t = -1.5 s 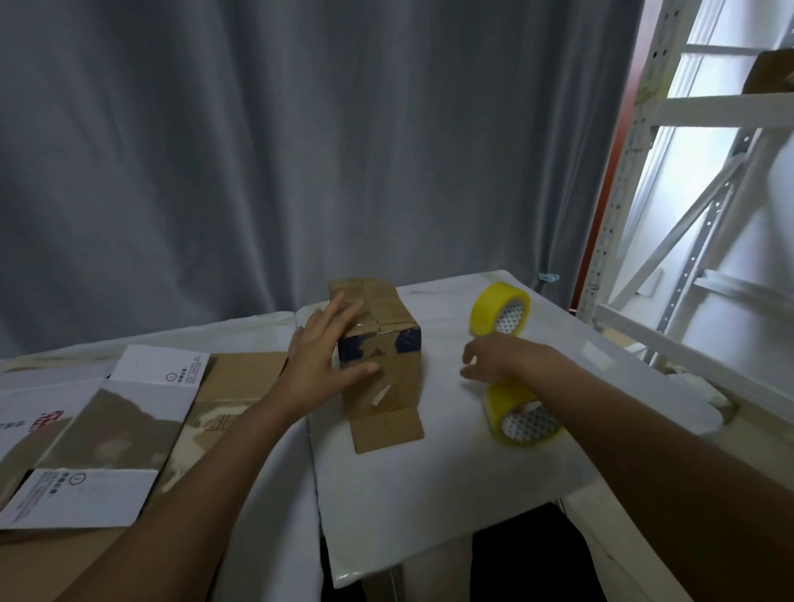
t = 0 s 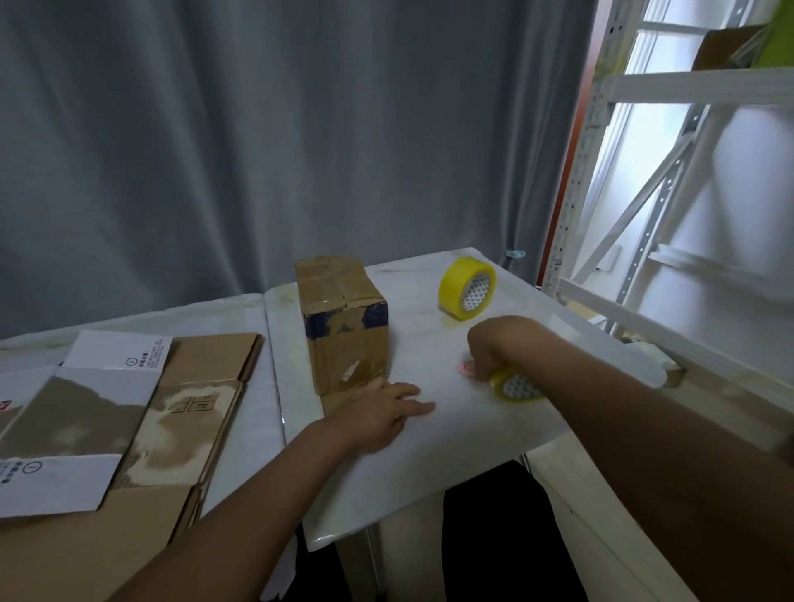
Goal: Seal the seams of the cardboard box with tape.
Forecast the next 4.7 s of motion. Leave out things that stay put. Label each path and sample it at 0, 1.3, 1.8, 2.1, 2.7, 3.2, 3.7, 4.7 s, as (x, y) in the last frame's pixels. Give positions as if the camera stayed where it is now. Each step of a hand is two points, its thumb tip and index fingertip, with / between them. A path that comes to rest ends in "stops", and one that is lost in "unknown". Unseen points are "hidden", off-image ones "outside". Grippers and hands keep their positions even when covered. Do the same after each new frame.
yellow tape roll: (516, 380) (416, 331) (446, 305) (438, 303) (428, 309) (420, 314) (426, 312) (414, 325)
left hand: (406, 411)/(435, 399) (281, 299)/(282, 311) (278, 288)/(278, 308) (290, 298)/(285, 311) (300, 299)/(287, 322) (301, 305)/(275, 268) (346, 292)/(356, 293) (363, 304)/(372, 297)
right hand: (472, 378)/(484, 361) (413, 282)/(408, 307) (408, 269)/(424, 279) (409, 276)/(424, 282) (399, 289)/(416, 296) (395, 291)/(412, 299) (396, 294)/(418, 300) (460, 378)/(461, 362)

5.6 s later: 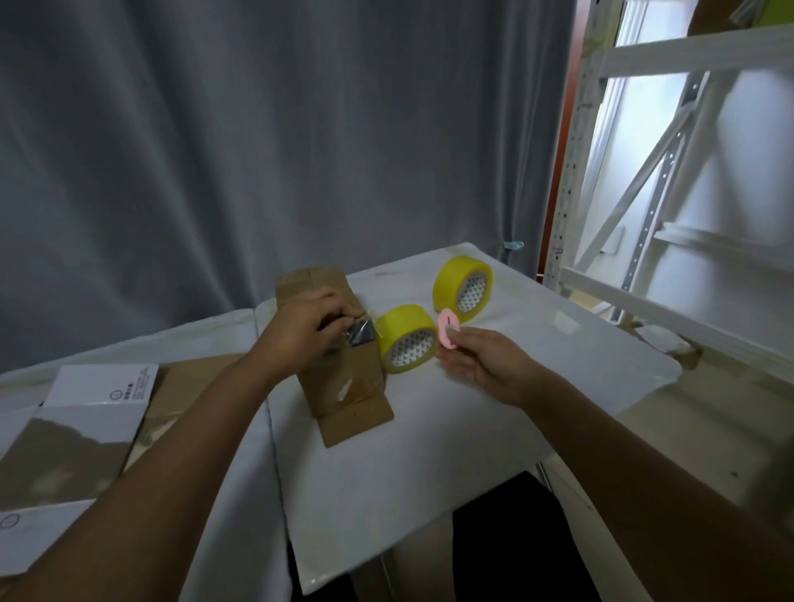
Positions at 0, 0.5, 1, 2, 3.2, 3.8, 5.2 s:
small brown cardboard box: (337, 357) (336, 356) (336, 353) (336, 353) (336, 353) (347, 348) (330, 337)
yellow tape roll: (407, 338) (411, 309) (415, 300) (413, 296) (414, 297) (429, 323) (437, 326)
small pink cutter: (448, 329) (447, 283) (451, 275) (401, 333) (450, 367) (432, 369) (432, 369)
left hand: (349, 318)/(359, 313) (353, 320)/(360, 317) (410, 292)/(413, 298) (403, 275)/(410, 274) (400, 282)/(403, 291) (373, 303)/(375, 296) (384, 301)/(393, 274)
right hand: (445, 330)/(434, 336) (439, 284)/(429, 287) (445, 276)/(433, 274) (392, 327)/(402, 327) (453, 366)/(456, 363) (409, 316)/(395, 295) (424, 304)/(422, 306)

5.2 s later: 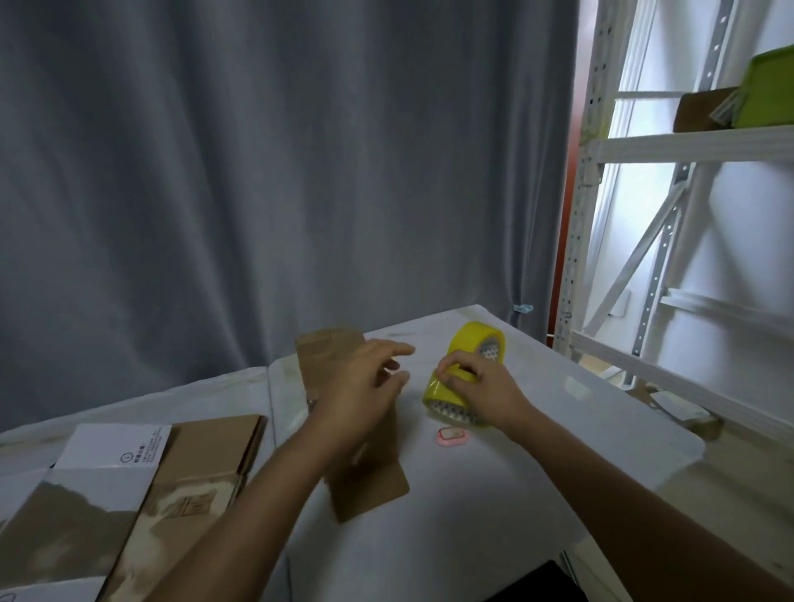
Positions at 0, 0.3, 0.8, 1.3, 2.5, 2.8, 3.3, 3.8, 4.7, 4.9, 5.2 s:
small brown cardboard box: (342, 391) (342, 391) (342, 391) (342, 391) (351, 412) (349, 413) stops
yellow tape roll: (455, 397) (477, 416) (490, 425) (544, 431) (546, 420) stops
left hand: (405, 371)/(414, 345) (449, 407)/(443, 410) (444, 409)/(453, 418) (488, 434)/(491, 456) (341, 396)/(347, 385) (337, 400)/(345, 389) (338, 399)/(344, 389) (289, 377)/(300, 370) (304, 415)/(306, 416) (300, 414)/(299, 406) (315, 413)/(311, 399)
right hand: (442, 373)/(439, 375) (456, 387)/(452, 389) (495, 394)/(489, 398) (499, 418)/(513, 402) (392, 372)/(385, 376) (392, 380)/(385, 377) (385, 397)/(381, 388) (348, 395)/(341, 385) (345, 395)/(319, 388) stops

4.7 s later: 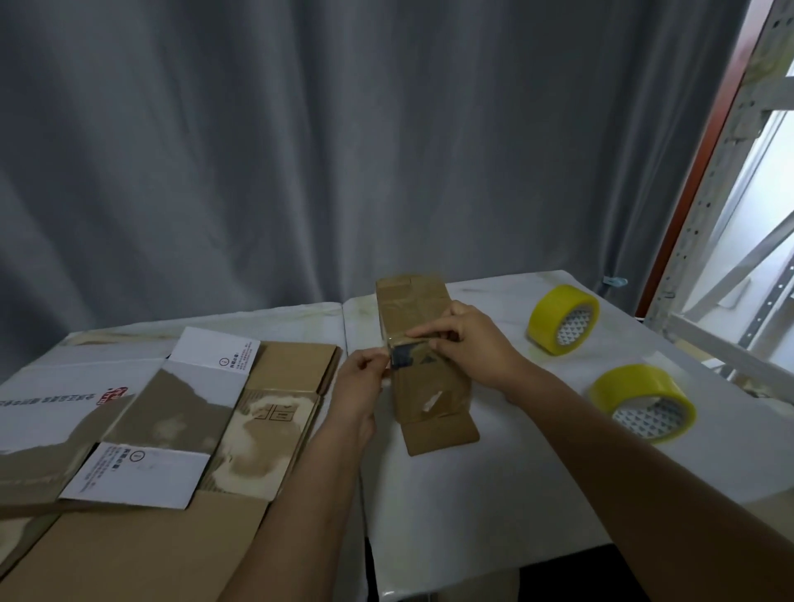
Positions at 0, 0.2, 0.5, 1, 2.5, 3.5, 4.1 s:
small brown cardboard box: (423, 357) (424, 357) (425, 355) (426, 354) (389, 333) (307, 284) (251, 278)
left hand: (386, 350)/(387, 351) (383, 349)/(384, 341) (399, 350)/(397, 336) (403, 354)/(394, 344) (309, 360)/(315, 366) (265, 291)/(242, 265) (221, 295)/(204, 265)
right hand: (431, 338)/(406, 326) (432, 339)/(409, 329) (429, 338)/(406, 329) (449, 341)/(445, 315) (453, 304)/(453, 311) (384, 238)/(362, 253) (291, 252)/(299, 258)

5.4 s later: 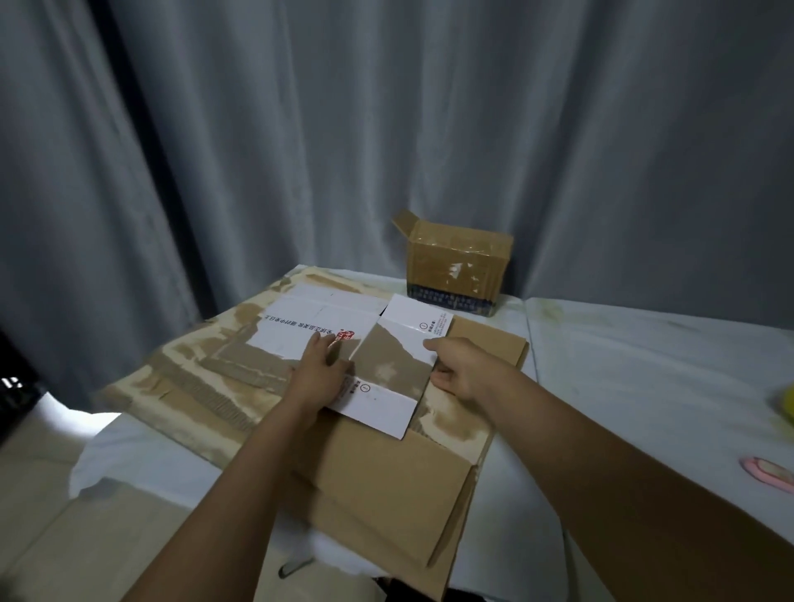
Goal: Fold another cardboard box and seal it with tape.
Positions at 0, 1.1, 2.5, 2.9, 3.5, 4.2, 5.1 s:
white printed cardboard box: (337, 350) (624, 339) (645, 383) (682, 375) (645, 347) (663, 351) (665, 348)
left hand: (353, 361)/(337, 334) (529, 262)/(517, 266) (590, 357)/(620, 322) (569, 385)/(635, 375) (598, 358)/(575, 296) (643, 247)/(609, 189) (634, 296)/(648, 286)
right hand: (424, 342)/(421, 344) outside/(778, 359) (763, 373)/(716, 370) outside/(736, 366) (773, 362)/outside outside outside

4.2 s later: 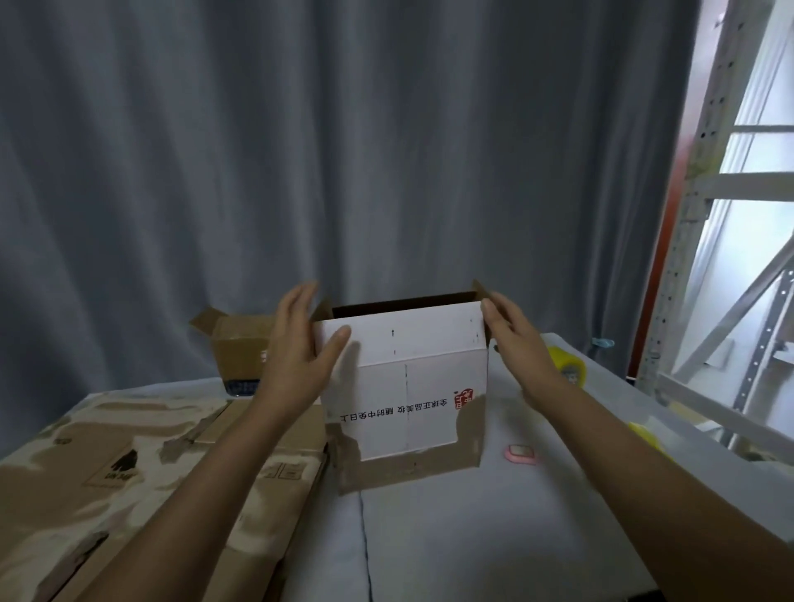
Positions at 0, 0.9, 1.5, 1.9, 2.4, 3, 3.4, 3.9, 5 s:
left hand: (346, 321)/(318, 280) (363, 356)/(367, 346) (348, 392)/(357, 384) (346, 414)/(352, 412) (356, 424)/(356, 423) (357, 375)/(378, 329) (396, 442)/(398, 373) (371, 402)/(398, 393) (389, 394)/(370, 312)
right hand: (484, 300)/(481, 293) (493, 298)/(474, 300) (490, 303)/(474, 307) (458, 322)/(458, 319) (448, 288)/(472, 308) (499, 309)/(487, 297) (497, 313)/(496, 308) (480, 323)/(486, 313) (477, 338)/(486, 326)

